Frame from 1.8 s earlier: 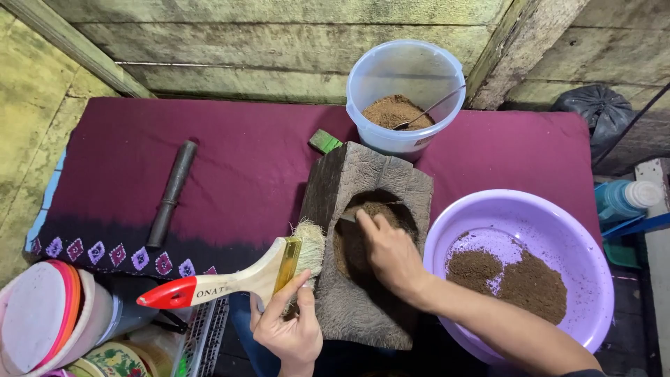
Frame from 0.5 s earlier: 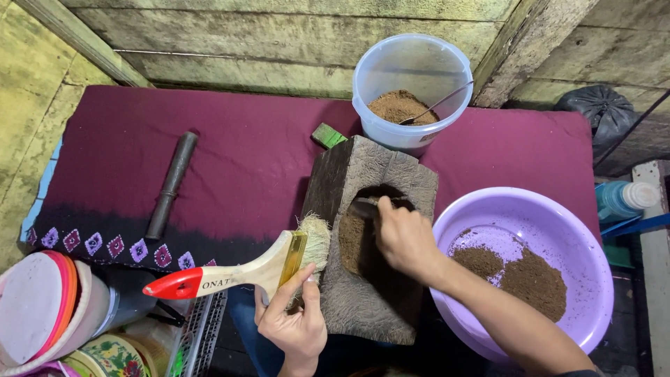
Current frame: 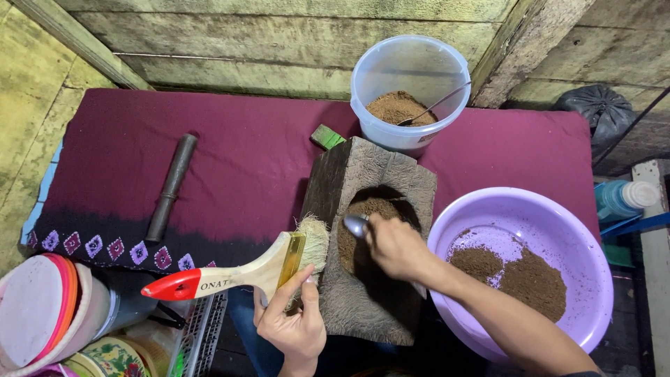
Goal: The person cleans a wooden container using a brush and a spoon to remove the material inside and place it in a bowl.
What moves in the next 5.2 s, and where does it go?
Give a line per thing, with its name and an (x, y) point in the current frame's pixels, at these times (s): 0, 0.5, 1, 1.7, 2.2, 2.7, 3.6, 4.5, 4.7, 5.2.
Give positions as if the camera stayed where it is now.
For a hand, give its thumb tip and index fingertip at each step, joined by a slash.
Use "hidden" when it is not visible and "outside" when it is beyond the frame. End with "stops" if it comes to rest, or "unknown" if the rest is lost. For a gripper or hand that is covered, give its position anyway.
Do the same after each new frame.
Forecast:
metal spoon: (365, 231) (363, 236) (365, 227) (359, 245) (363, 228) (361, 223) (366, 232) (365, 217) (359, 239) (368, 215)
right hand: (368, 232)/(374, 237) (367, 238)/(370, 242) (368, 228)/(370, 240) (359, 247)/(370, 251) (368, 229)/(376, 234) (364, 224)/(368, 228) (372, 236)/(377, 237) (369, 220)/(375, 224) (367, 242)/(370, 244) (374, 220)/(380, 225)

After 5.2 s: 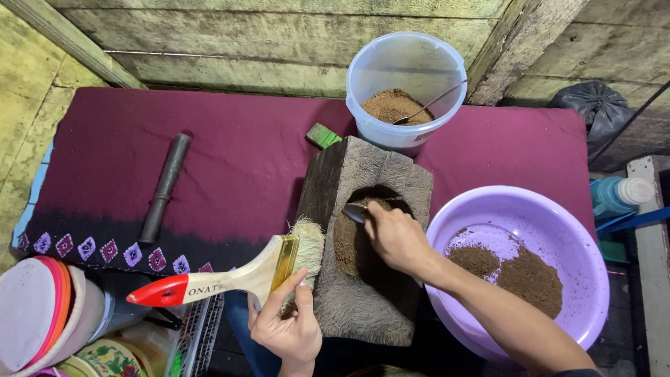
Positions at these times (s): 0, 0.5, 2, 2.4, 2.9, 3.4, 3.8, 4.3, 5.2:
metal spoon: (363, 215) (353, 245) (364, 220) (359, 232) (367, 216) (360, 232) (349, 246) (350, 245) (359, 224)
right hand: (370, 220)/(376, 225) (359, 249)/(366, 253) (378, 224)/(377, 226) (372, 234)/(372, 233) (372, 222)/(380, 229) (365, 236)/(371, 238) (356, 251)/(359, 254) (355, 249)/(360, 251) (365, 228)/(368, 239)

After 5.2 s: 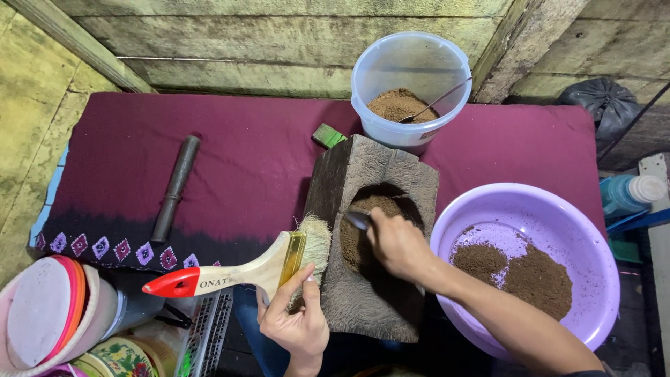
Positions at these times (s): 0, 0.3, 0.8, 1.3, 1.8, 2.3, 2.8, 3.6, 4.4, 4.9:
metal spoon: (365, 222) (363, 225) (368, 218) (363, 218) (355, 239) (356, 243) (371, 218) (382, 200) (372, 255) (373, 259)
right hand: (371, 225)/(374, 236) (365, 228)/(374, 235) (372, 219)/(379, 224) (364, 219)/(370, 233) (360, 243)/(363, 245) (363, 249)/(366, 247) (377, 222)/(383, 224) (395, 203)/(397, 203) (384, 257)/(390, 258) (379, 260)/(390, 264)

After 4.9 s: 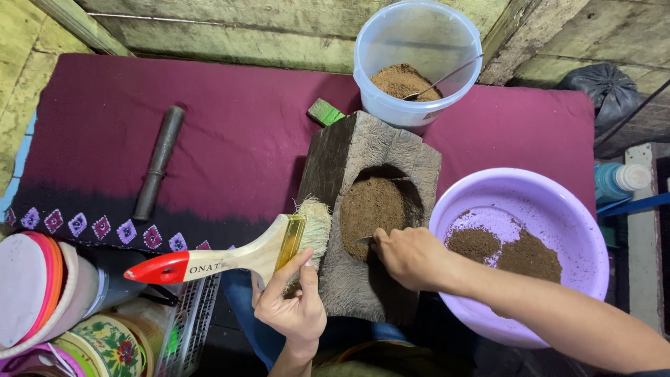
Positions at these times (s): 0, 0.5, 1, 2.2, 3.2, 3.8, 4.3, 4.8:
wooden paintbrush with red-tipped handle: (249, 256) (249, 256) (298, 257) (313, 237) (263, 264) (265, 272) stops
metal spoon: (371, 242) (366, 241) (392, 232) (444, 221) (371, 191) (365, 201) (365, 195) (369, 190)
left hand: (304, 259)/(311, 255) (303, 260)/(308, 253) (333, 282)/(343, 281) (348, 242)/(346, 237) (312, 260)/(316, 254) (309, 261)/(317, 259) stops
right hand: (377, 243)/(388, 246) (367, 249)/(390, 259) (394, 237)/(408, 252) (474, 247)/(451, 221) (391, 203)/(385, 196) (369, 201)/(375, 208) (381, 201)/(376, 201) (381, 199)/(383, 197)

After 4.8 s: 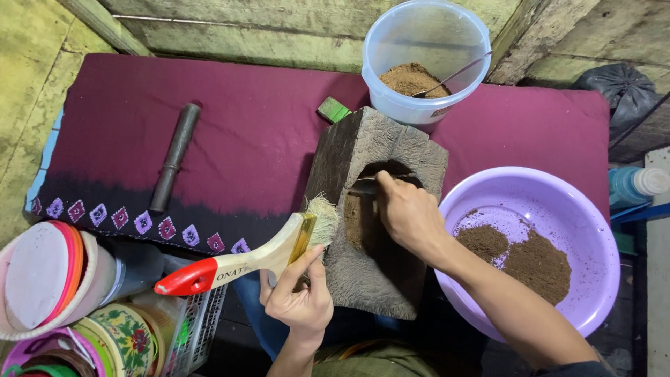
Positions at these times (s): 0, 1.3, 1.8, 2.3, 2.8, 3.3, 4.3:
metal spoon: (373, 184) (370, 209) (369, 202) (370, 197) (369, 187) (372, 185) (373, 195)
right hand: (384, 193)/(387, 191) (390, 215)/(385, 208) (383, 205)/(380, 199) (374, 200)/(380, 195) (387, 195)/(378, 183) (377, 191)/(383, 186) (377, 199)/(387, 196)

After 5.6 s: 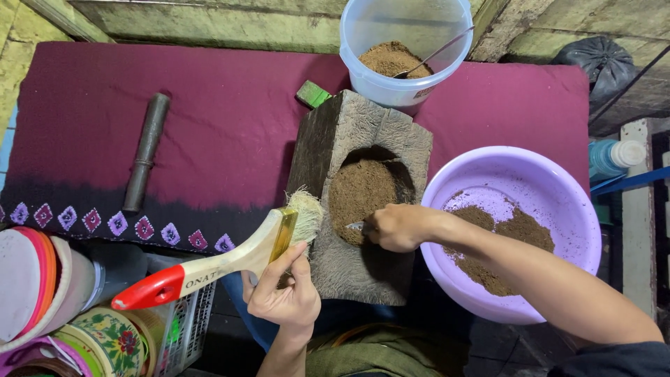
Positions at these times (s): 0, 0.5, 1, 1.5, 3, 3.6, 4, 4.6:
wooden paintbrush with red-tipped handle: (243, 257) (390, 229) (392, 200) (263, 244) (255, 247) (250, 243) stops
metal spoon: (361, 226) (437, 211) (488, 226) (413, 184) (351, 175) (353, 186) (374, 222) (379, 213)
left hand: (295, 247)/(300, 247) (377, 277)/(391, 274) (393, 245)/(401, 230) (319, 242)/(311, 234) (306, 240)/(318, 238) (311, 242)/(317, 237) (314, 239)/(318, 237) (318, 240)/(318, 238)
right hand: (381, 237)/(394, 244) (432, 215)/(430, 222) (502, 232)/(501, 227) (428, 193)/(420, 185) (359, 180)/(365, 180) (371, 187)/(366, 179) (398, 218)/(381, 208) (405, 216)/(394, 209)

